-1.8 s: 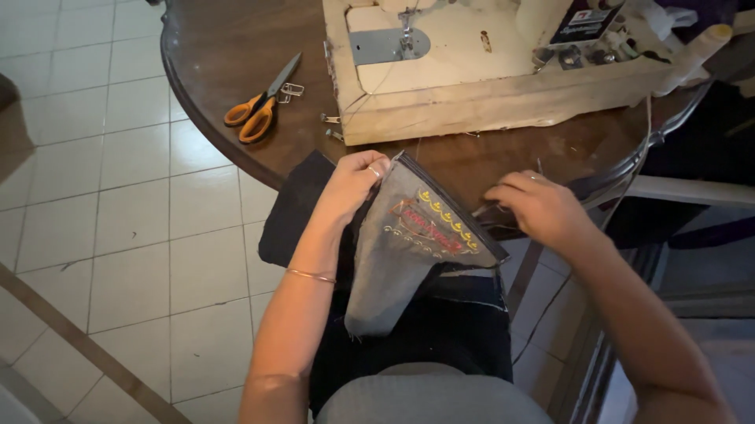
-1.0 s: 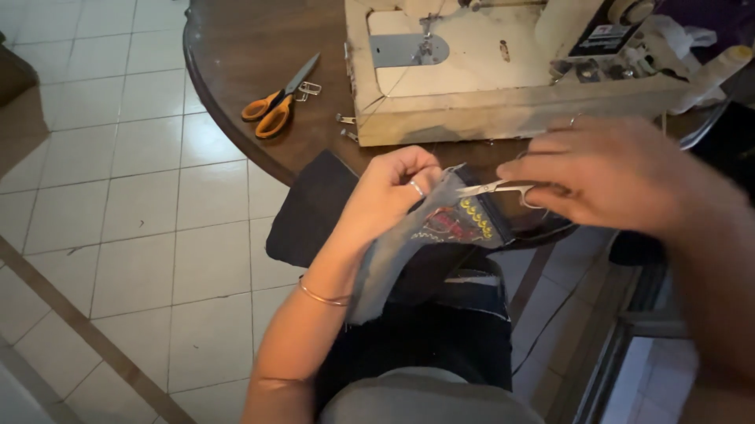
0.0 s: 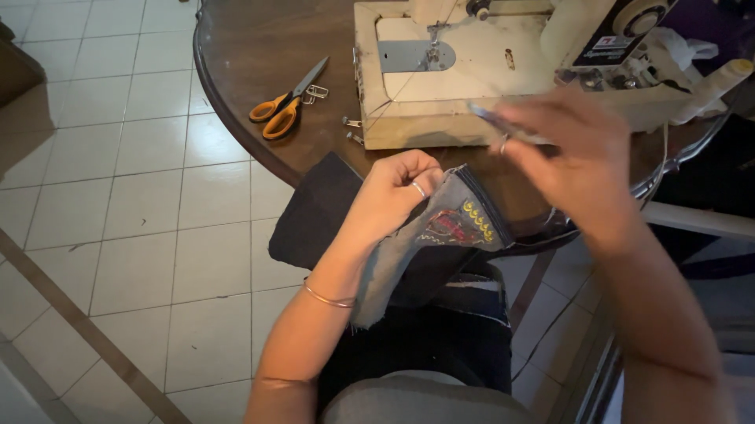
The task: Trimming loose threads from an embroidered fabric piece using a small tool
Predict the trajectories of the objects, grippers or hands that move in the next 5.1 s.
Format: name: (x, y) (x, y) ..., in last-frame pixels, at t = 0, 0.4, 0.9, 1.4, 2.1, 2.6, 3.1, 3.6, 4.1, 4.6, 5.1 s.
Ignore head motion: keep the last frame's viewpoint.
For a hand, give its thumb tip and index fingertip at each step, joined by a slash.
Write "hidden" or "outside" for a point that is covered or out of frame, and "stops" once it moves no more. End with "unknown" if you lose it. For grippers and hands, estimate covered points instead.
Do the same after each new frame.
gray embroidered fabric piece: (429, 236) (427, 233) (421, 233) (429, 229) (433, 231) (431, 227) (432, 228) (432, 231) (431, 214) (435, 218) (423, 231)
small silver scissors: (505, 126) (498, 141) (468, 167) (491, 180) (499, 171) (503, 171) (505, 174) (493, 178) (478, 139) (480, 143) (507, 187)
left hand: (437, 175)/(430, 189) (432, 174)/(426, 187) (427, 169)/(425, 175) (432, 169)/(424, 182) (447, 177)/(437, 190) (447, 175)/(436, 189) (446, 174)/(435, 190) (451, 176)/(441, 193) (427, 153)/(431, 154) (432, 178)/(428, 180) (438, 185)/(432, 192)
right hand: (491, 139)/(500, 116) (504, 145)/(488, 139) (480, 201)/(472, 159) (512, 192)/(518, 185) (518, 185)/(521, 188) (529, 184)/(526, 186) (528, 192)/(525, 188) (517, 190)/(513, 190) (446, 174)/(454, 138) (448, 178)/(469, 136) (534, 196)/(504, 183)

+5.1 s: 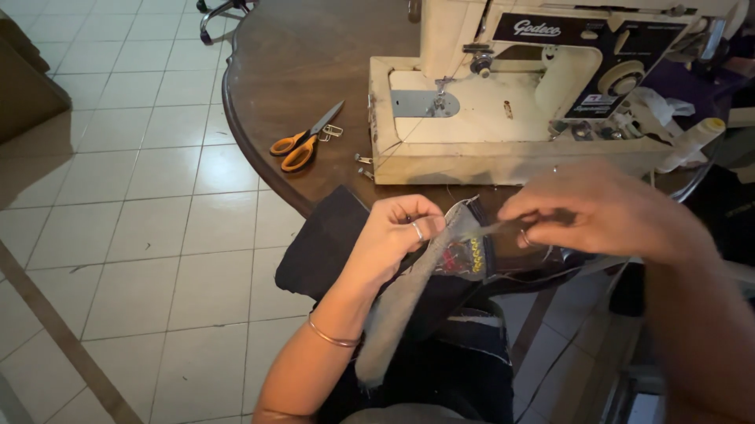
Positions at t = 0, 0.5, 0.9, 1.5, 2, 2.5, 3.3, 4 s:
gray embroidered fabric piece: (429, 265) (437, 265) (436, 266) (433, 265) (436, 266) (433, 260) (443, 257) (430, 262)
small silver scissors: (507, 226) (505, 225) (502, 223) (499, 218) (496, 221) (501, 182) (490, 193) (495, 229)
right hand: (533, 236)/(504, 223) (528, 234)/(519, 232) (531, 233)/(520, 231) (531, 227)/(524, 225) (522, 228)/(510, 229) (513, 228)/(496, 192) (456, 223)/(477, 183) (525, 240)/(520, 233)

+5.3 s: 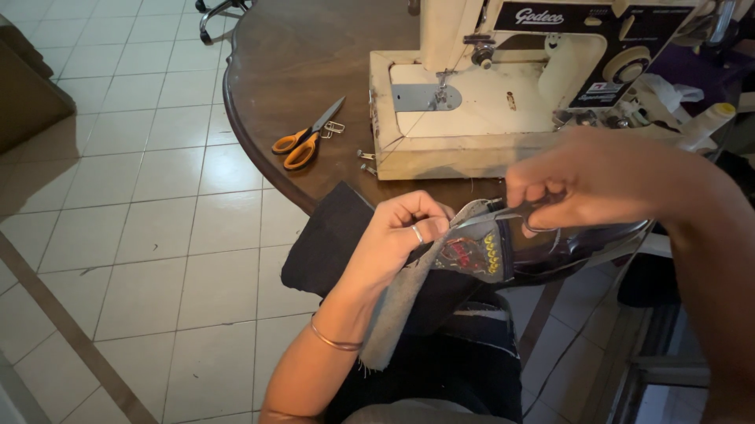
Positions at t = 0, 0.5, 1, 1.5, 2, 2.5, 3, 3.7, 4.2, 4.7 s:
small silver scissors: (503, 213) (497, 207) (501, 209) (499, 207) (513, 177) (488, 206) (497, 199) (521, 211) (502, 217) (503, 219)
left hand: (446, 226)/(440, 230) (442, 220)/(439, 225) (445, 221)/(442, 226) (447, 223)/(442, 227) (439, 216)/(437, 220) (440, 203)/(437, 208) (442, 218)/(437, 218) (448, 229)/(444, 233) stops
right hand: (539, 223)/(524, 218) (532, 219)/(523, 216) (534, 220)/(532, 212) (526, 217)/(524, 210) (522, 224)/(497, 190) (457, 235)/(470, 201) (459, 226)/(477, 187) (546, 217)/(539, 216) (537, 229)/(560, 217) (544, 222)/(540, 224)

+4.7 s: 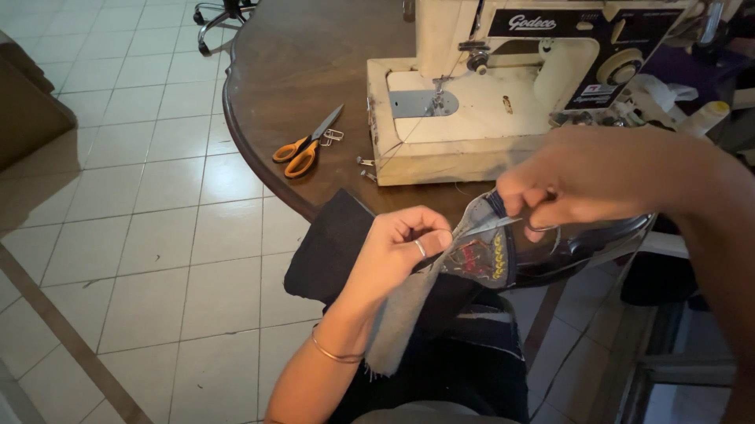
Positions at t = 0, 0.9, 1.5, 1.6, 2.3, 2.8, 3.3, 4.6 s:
gray embroidered fabric piece: (446, 261) (449, 262) (439, 260) (441, 258) (451, 258) (438, 261) (433, 252) (447, 264)
small silver scissors: (501, 223) (500, 227) (500, 212) (492, 219) (494, 212) (526, 208) (500, 219) (510, 230)
left hand: (452, 236)/(444, 244) (454, 239)/(449, 249) (444, 223)/(441, 223) (444, 223)/(442, 225) (441, 228)/(438, 229) (434, 241)/(438, 242) (428, 227)/(427, 233) (436, 215)/(455, 218)
right hand: (542, 224)/(538, 227) (535, 238)/(552, 214) (460, 252)/(484, 200) (452, 243)/(484, 212) (454, 245)/(481, 204) (503, 253)/(499, 184) (533, 234)/(542, 237) (538, 254)/(523, 241)

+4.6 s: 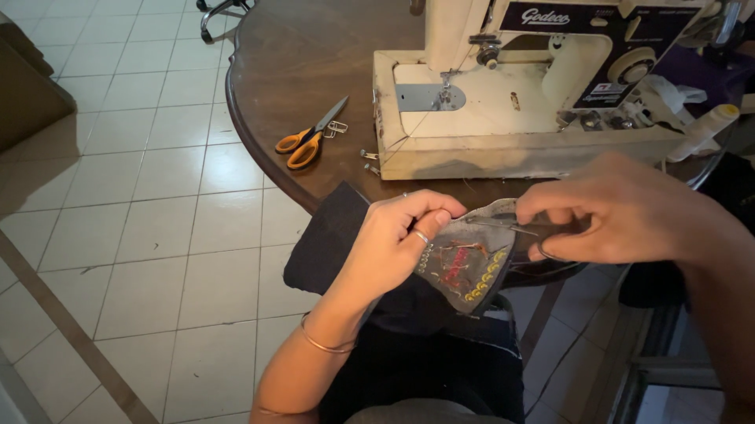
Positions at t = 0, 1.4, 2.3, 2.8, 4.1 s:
small silver scissors: (514, 228) (516, 233) (521, 223) (514, 198) (526, 216)
left hand: (442, 212)/(460, 215) (456, 220)/(476, 224) (461, 221)/(454, 220) (456, 228)/(457, 216) (446, 236)/(443, 241)
right hand: (543, 255)/(528, 240) (531, 253)/(515, 244) (493, 233)/(492, 223) (487, 203)/(494, 198) (525, 227)/(520, 217)

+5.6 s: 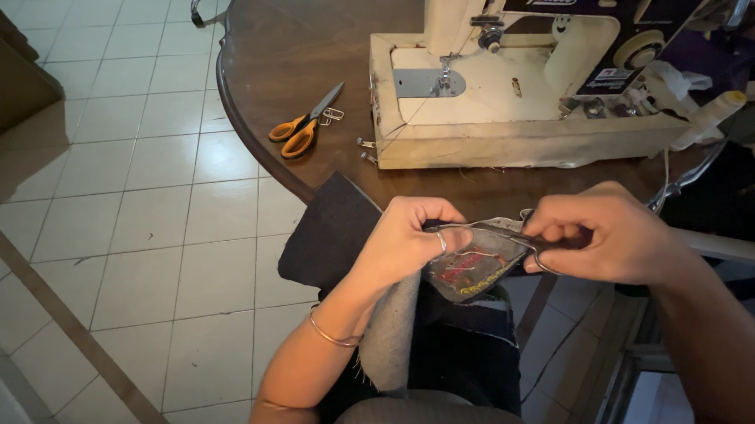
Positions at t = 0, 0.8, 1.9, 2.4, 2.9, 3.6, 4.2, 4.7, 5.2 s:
small silver scissors: (521, 239) (532, 239) (489, 195) (523, 247) (519, 251) (523, 247) (524, 247) (534, 251) (537, 250)
left hand: (469, 236)/(465, 241) (473, 230)/(465, 237) (463, 225)/(464, 211) (458, 225)/(457, 227) (471, 232)/(473, 229) (472, 233)/(472, 230) (474, 236)/(476, 233) (477, 237)/(478, 234) (481, 237)/(481, 237)
right hand: (527, 265)/(532, 250) (526, 277)/(516, 223) (469, 214)/(475, 186) (531, 270)/(519, 248) (521, 286)/(542, 264) (529, 278)/(547, 259) (534, 279)/(543, 266) (544, 282)/(549, 264) (541, 280)/(549, 262)

